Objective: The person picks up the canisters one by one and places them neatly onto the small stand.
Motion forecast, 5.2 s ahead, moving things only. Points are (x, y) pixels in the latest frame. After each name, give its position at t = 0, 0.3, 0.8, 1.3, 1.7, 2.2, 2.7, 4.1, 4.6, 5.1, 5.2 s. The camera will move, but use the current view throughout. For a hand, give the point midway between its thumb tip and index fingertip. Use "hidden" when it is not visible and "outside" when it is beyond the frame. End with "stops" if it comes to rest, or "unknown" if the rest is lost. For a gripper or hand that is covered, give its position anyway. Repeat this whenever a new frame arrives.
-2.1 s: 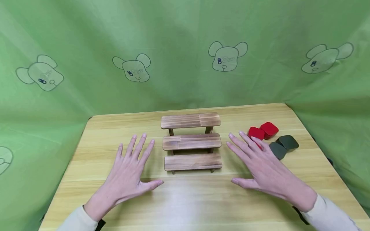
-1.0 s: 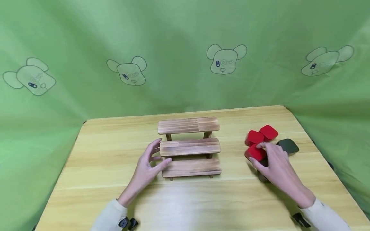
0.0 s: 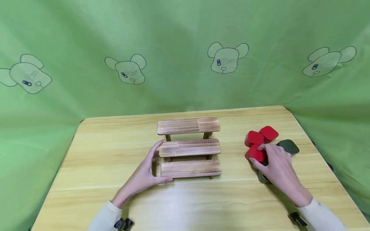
red square canister: (256, 155) (256, 156) (251, 156) (243, 150) (236, 143) (222, 134) (207, 128) (179, 122) stops
right hand: (264, 155) (264, 156) (260, 156) (251, 152) (245, 146) (231, 137) (216, 131) (188, 122) (189, 120) (206, 122) (210, 122)

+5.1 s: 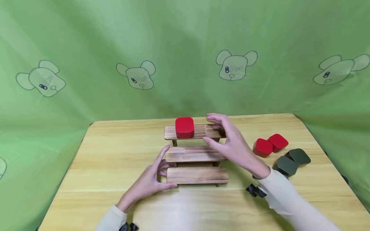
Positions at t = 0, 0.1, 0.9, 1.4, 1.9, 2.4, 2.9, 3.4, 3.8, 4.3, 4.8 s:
right hand: (214, 128) (217, 129) (247, 133) (257, 137) (268, 141) (270, 143) (269, 144) (269, 145) (269, 147) (271, 144) (269, 142)

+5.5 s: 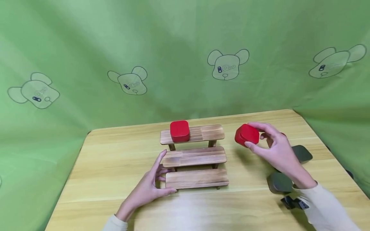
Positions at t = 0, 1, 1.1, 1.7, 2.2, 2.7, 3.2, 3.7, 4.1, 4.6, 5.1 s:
red square canister: (247, 136) (220, 132) (219, 132) (210, 129) stops
right hand: (255, 134) (228, 131) (227, 130) (219, 126) (218, 125) (227, 124) (248, 131) (261, 141) (267, 150) (273, 161) (281, 171)

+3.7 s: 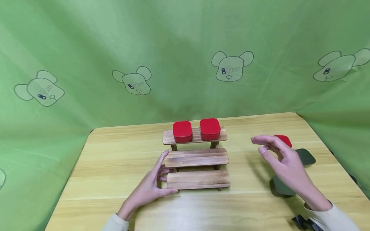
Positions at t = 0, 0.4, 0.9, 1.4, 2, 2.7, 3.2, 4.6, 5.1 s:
dark green square canister: (282, 187) (282, 187) (282, 187) (282, 187) (282, 186) (281, 187) (279, 186) (253, 172) (237, 169)
right hand: (264, 143) (270, 153) (276, 164) (283, 174) (286, 180) (285, 186) (284, 186) (261, 171) (246, 168)

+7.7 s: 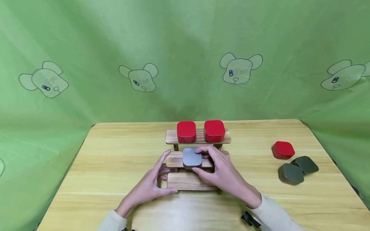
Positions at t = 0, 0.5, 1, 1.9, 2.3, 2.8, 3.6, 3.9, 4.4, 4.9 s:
right hand: (204, 160) (200, 159) (200, 158) (215, 161) (228, 162) (247, 162) (271, 166) (278, 168) (289, 168) (293, 169)

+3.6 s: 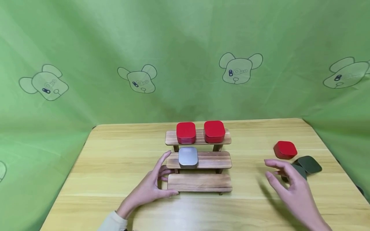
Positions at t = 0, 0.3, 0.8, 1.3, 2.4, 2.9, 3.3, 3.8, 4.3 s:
dark green square canister: (297, 171) (297, 171) (297, 171) (292, 174) (284, 176) (268, 168) (256, 165) (243, 162) (232, 160)
right hand: (273, 167) (280, 168) (291, 169) (296, 169) (291, 179) (278, 173) (267, 171) (255, 167) (243, 163)

